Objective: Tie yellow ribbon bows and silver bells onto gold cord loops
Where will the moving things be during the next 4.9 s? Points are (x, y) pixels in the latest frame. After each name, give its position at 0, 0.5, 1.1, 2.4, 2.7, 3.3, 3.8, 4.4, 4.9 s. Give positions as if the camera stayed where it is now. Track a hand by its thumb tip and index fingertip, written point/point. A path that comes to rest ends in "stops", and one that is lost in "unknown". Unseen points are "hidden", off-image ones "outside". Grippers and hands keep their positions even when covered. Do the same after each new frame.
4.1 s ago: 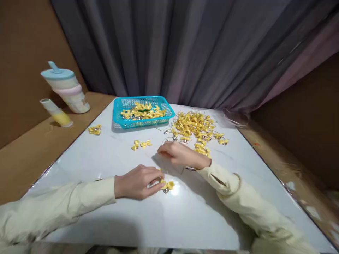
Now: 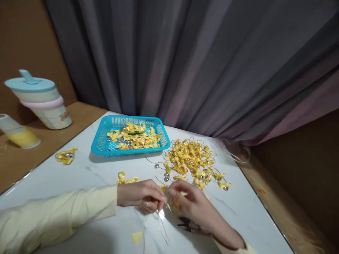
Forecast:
left hand: (165, 199)/(159, 210) (165, 198)/(158, 207) (166, 199)/(159, 208) (166, 210)/(156, 223) (167, 210)/(157, 222) (166, 211)/(157, 223) (165, 205)/(158, 219) (166, 209)/(160, 224) (155, 234)/(152, 247)

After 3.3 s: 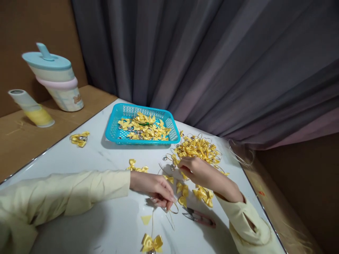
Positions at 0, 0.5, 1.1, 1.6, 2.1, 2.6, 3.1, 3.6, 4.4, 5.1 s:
yellow bow with silver bell on gold cord: (151, 244) (152, 244) (158, 246) (159, 243) (157, 244) stops
left hand: (178, 202)/(168, 211) (177, 196)/(169, 208) (178, 200)/(170, 213) (166, 221)/(163, 231) (166, 225)/(160, 235) (170, 225)/(158, 232) (169, 223)/(162, 229) (170, 219)/(164, 221) stops
right hand: (183, 168)/(184, 175) (179, 171)/(179, 177) (179, 206)/(176, 206) (174, 223)/(169, 220) (171, 227)/(165, 223) (173, 222)/(164, 217) (172, 223)/(165, 224) (174, 222)/(165, 221) stops

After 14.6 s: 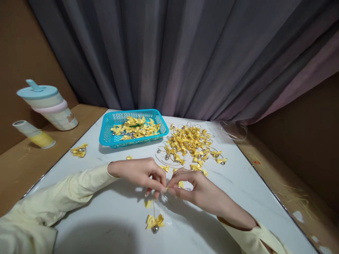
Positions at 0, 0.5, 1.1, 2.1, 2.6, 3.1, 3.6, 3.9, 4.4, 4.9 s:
yellow bow with silver bell on gold cord: (155, 222) (155, 223) (156, 223) (174, 181) (175, 180) (177, 177) (179, 176) (179, 176) (180, 174) (181, 171)
left hand: (165, 192)/(163, 198) (165, 188)/(163, 195) (157, 230)/(152, 214) (174, 185)/(170, 189) (173, 183)/(172, 187) (178, 186)/(175, 181) (180, 180)/(173, 184) (180, 181)/(175, 185) (179, 167)/(170, 180) (179, 175)/(176, 178)
right hand: (170, 189)/(165, 192) (172, 185)/(167, 188) (193, 179)/(190, 182) (183, 190)/(175, 193) (183, 186)/(176, 190) (185, 178)/(181, 184) (187, 178)/(183, 184) (187, 179)/(183, 186) (186, 174)/(184, 181) (186, 173)/(182, 179)

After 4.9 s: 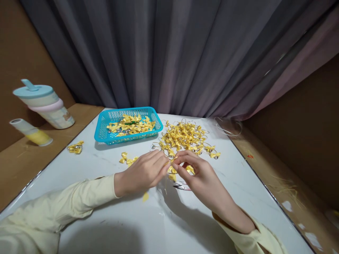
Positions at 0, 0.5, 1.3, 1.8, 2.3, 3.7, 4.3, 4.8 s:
yellow bow with silver bell on gold cord: (172, 162) (172, 162) (173, 166) (171, 172) (171, 173) (160, 161) (170, 166) (171, 166)
left hand: (169, 165)/(167, 168) (168, 165)/(167, 171) (169, 167)/(165, 174) (170, 169)/(161, 178) (169, 176)/(158, 184) (163, 156)/(156, 164) (168, 166)/(162, 175) (168, 168)/(164, 175)
right hand: (176, 163)/(172, 168) (178, 165)/(171, 168) (175, 165)/(174, 163) (170, 181)/(163, 177) (171, 155)/(170, 158) (196, 150)/(188, 147) (170, 170)/(170, 164) (172, 169)/(172, 168)

